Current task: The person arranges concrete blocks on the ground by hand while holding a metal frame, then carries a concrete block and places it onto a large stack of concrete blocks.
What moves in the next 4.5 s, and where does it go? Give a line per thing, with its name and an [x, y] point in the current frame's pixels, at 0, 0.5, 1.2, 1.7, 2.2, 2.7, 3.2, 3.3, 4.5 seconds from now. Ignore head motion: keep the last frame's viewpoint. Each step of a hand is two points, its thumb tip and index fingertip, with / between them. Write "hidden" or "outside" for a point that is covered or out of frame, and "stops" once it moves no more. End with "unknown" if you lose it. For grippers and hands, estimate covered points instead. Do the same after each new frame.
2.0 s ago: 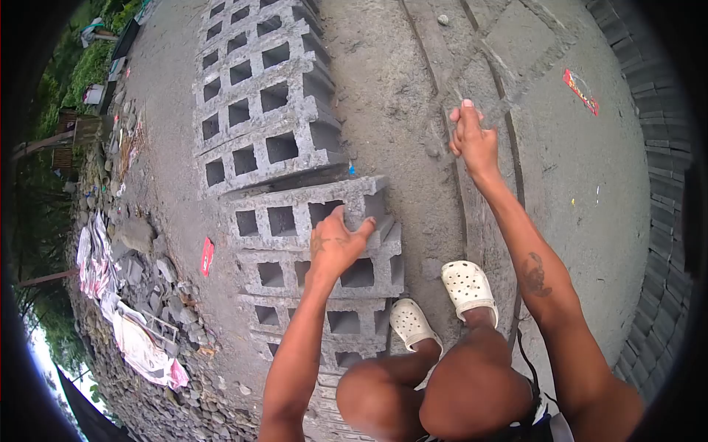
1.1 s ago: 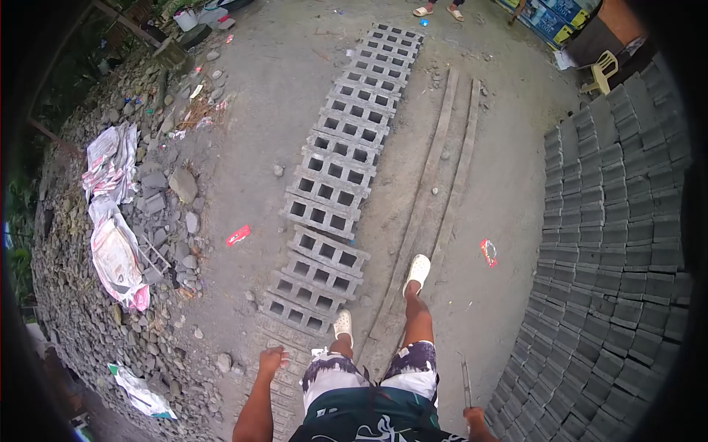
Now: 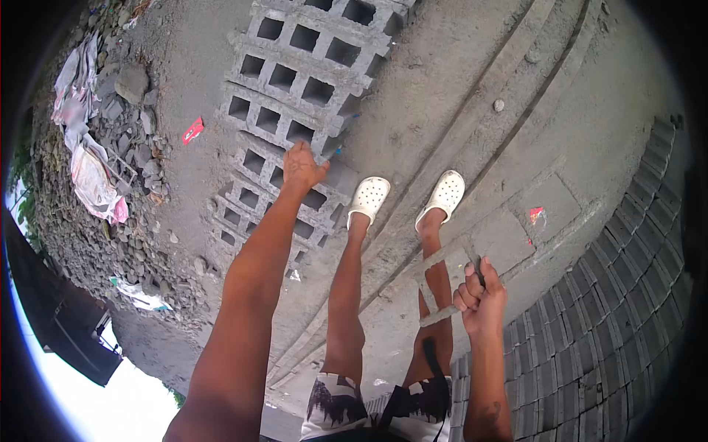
ladder-shaped metal frame: [503, 243] [491, 235] [432, 141] [428, 139] [418, 140] [515, 170] [524, 210] [530, 217] outside
three-hole concrete block: [277, 122] [285, 133] [293, 142] [288, 141] [290, 143] [307, 147] stops
left hand: [326, 162]/[304, 141] [310, 171]/[298, 164] [314, 179]/[296, 175] [302, 179]/[285, 174] [306, 178]/[289, 173] [333, 173]/[323, 160] [348, 108]/[332, 98] [345, 107]/[333, 101] [340, 109]/[337, 99]
right hand: [490, 258]/[471, 272] [471, 262]/[458, 278] [402, 148]/[386, 158] [387, 146]/[373, 157] [391, 148]/[377, 159] [476, 173]/[461, 181] [505, 217]/[491, 229] [509, 226]/[495, 237] [285, 31]/[297, 50]

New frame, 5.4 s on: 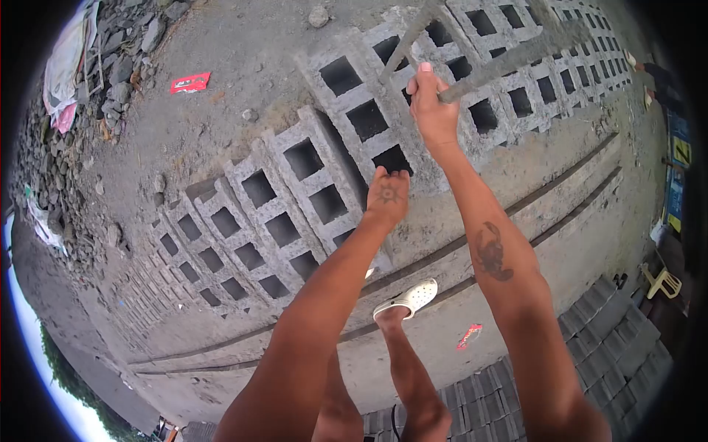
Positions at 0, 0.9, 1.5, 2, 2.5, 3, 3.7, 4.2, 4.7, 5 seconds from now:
ladder-shaped metal frame: [476, 39] [504, 75] [523, 116] [535, 155] [544, 182] [549, 206] [572, 188] [504, 57] [512, 38] [479, 51]
right hand: [424, 63]/[413, 92] [444, 95]/[430, 123] [489, 151]/[473, 175] [509, 174]/[486, 192] [510, 190]/[492, 209] [515, 214]/[490, 232] [528, 203]/[500, 224] [468, 66]/[443, 93] [456, 52]/[431, 83] [426, 83]/[412, 109]

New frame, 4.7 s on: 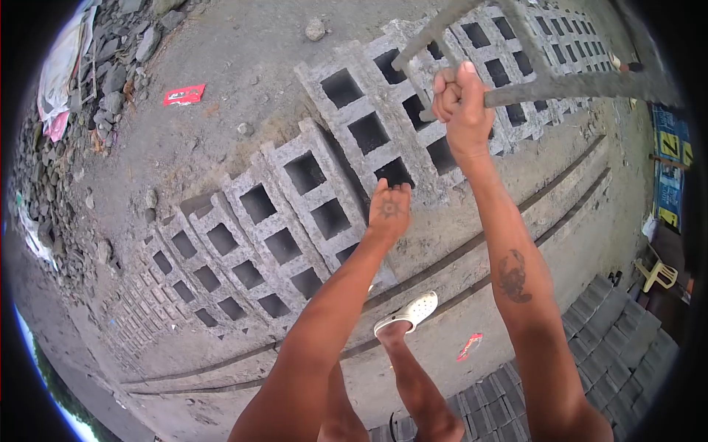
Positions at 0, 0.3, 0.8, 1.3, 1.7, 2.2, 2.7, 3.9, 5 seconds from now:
ladder-shaped metal frame: [520, 50] [483, 63] [582, 257] [541, 336] [566, 312] [557, 304] [541, 340] [555, 103] [608, 130]
three-hole concrete block: [368, 131] [364, 133] [357, 137] [369, 165] [381, 184] [379, 183] [382, 200] stops
left hand: [402, 208]/[402, 195] [400, 208]/[401, 192] [400, 218]/[395, 200] [402, 236]/[389, 211] [415, 252]/[404, 235] [417, 257]/[409, 232] [473, 220]/[466, 185] [445, 176]/[445, 167] [438, 188]/[437, 174]
right hand: [468, 62]/[443, 92] [433, 94]/[418, 119] [573, 255]/[539, 257] [522, 340]/[505, 345] [562, 281]/[546, 278] [534, 290]/[520, 293] [525, 347]/[513, 357] [521, 136]/[512, 156] [583, 125]/[568, 151]

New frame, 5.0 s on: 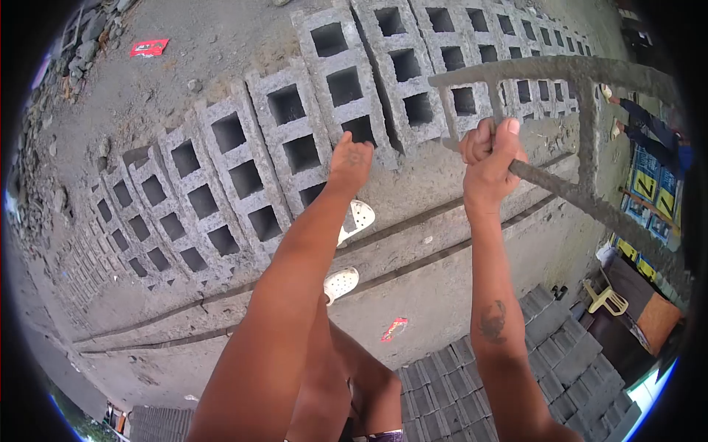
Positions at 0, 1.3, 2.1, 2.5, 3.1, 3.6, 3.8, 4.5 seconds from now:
ladder-shaped metal frame: [548, 127] [465, 233] [508, 269] [438, 234] [456, 381] [510, 319] [546, 292] [493, 186]
three-hole concrete block: [345, 86] [338, 120] [334, 118] [329, 118] [328, 136] stops
three-hole concrete block: [405, 64] [405, 64] [405, 64] [405, 64] [398, 76] [402, 89] [396, 89] [404, 93]
left hand: [360, 164]/[363, 150] [368, 196]/[359, 177] [367, 194]/[356, 177] [371, 197]/[364, 178] [429, 153]/[424, 121] [427, 153]/[421, 133] [419, 151]/[413, 133] [429, 154]/[421, 136]
right hand: [513, 115]/[488, 141] [449, 221]/[433, 219] [500, 242]/[487, 235] [439, 225]/[421, 223] [448, 387]/[431, 393] [500, 320]/[487, 321] [544, 283]/[534, 276] [493, 182]/[478, 177]

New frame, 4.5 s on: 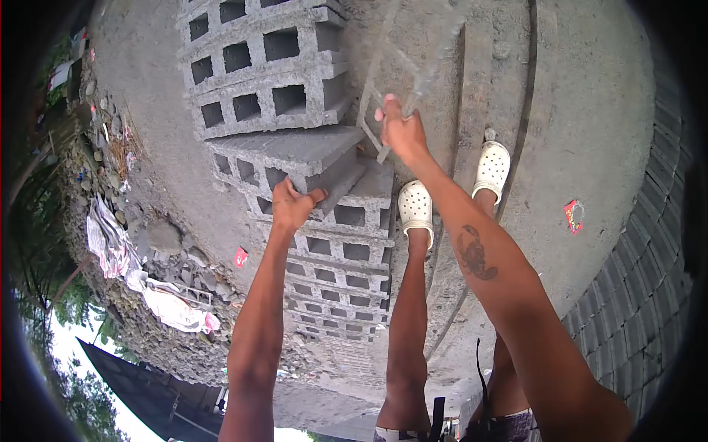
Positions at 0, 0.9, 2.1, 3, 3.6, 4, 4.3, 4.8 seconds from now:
ladder-shaped metal frame: [407, 77] [605, 139] outside [155, 24] [97, 57] [137, 60] [141, 69] [138, 78]
left hand: [322, 190]/[309, 183] [323, 145]/[286, 126] [330, 90]/[310, 95] [324, 93]/[307, 97] [324, 97]/[308, 97] [326, 94]/[309, 98] stops
right hand: [396, 84]/[385, 101] [595, 175]/[582, 200] outside [186, 59]/[218, 72] [105, 78]/[138, 91] [170, 79]/[196, 88] [176, 86]/[198, 94] [168, 91]/[194, 95]

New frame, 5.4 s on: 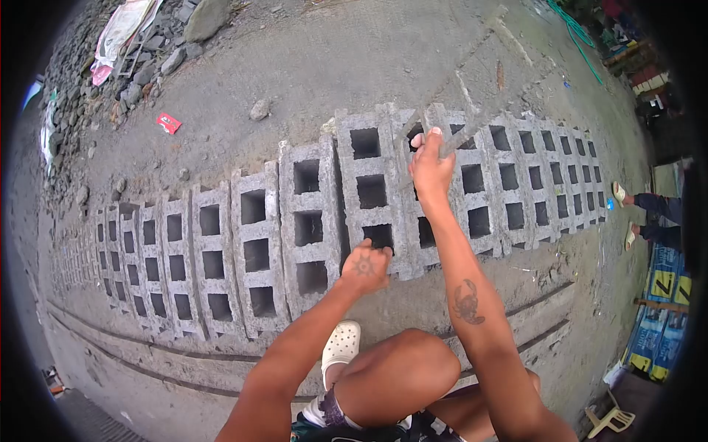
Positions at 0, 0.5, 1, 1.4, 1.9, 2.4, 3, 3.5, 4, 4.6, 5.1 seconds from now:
ladder-shaped metal frame: [470, 94] [509, 115] [594, 374] [557, 314] [554, 317] [560, 309] [565, 303] [567, 279] [555, 258] [496, 185] [493, 216]
right hand: [437, 126]/[414, 147] [486, 110]/[457, 130] [605, 377]/[568, 360] [523, 305]/[485, 303] [511, 312]/[478, 317] [526, 302]/[489, 303] [553, 294]/[508, 281] [548, 253]/[504, 253] [534, 238]/[487, 238] [447, 210]/[423, 226] [447, 232]/[423, 247]

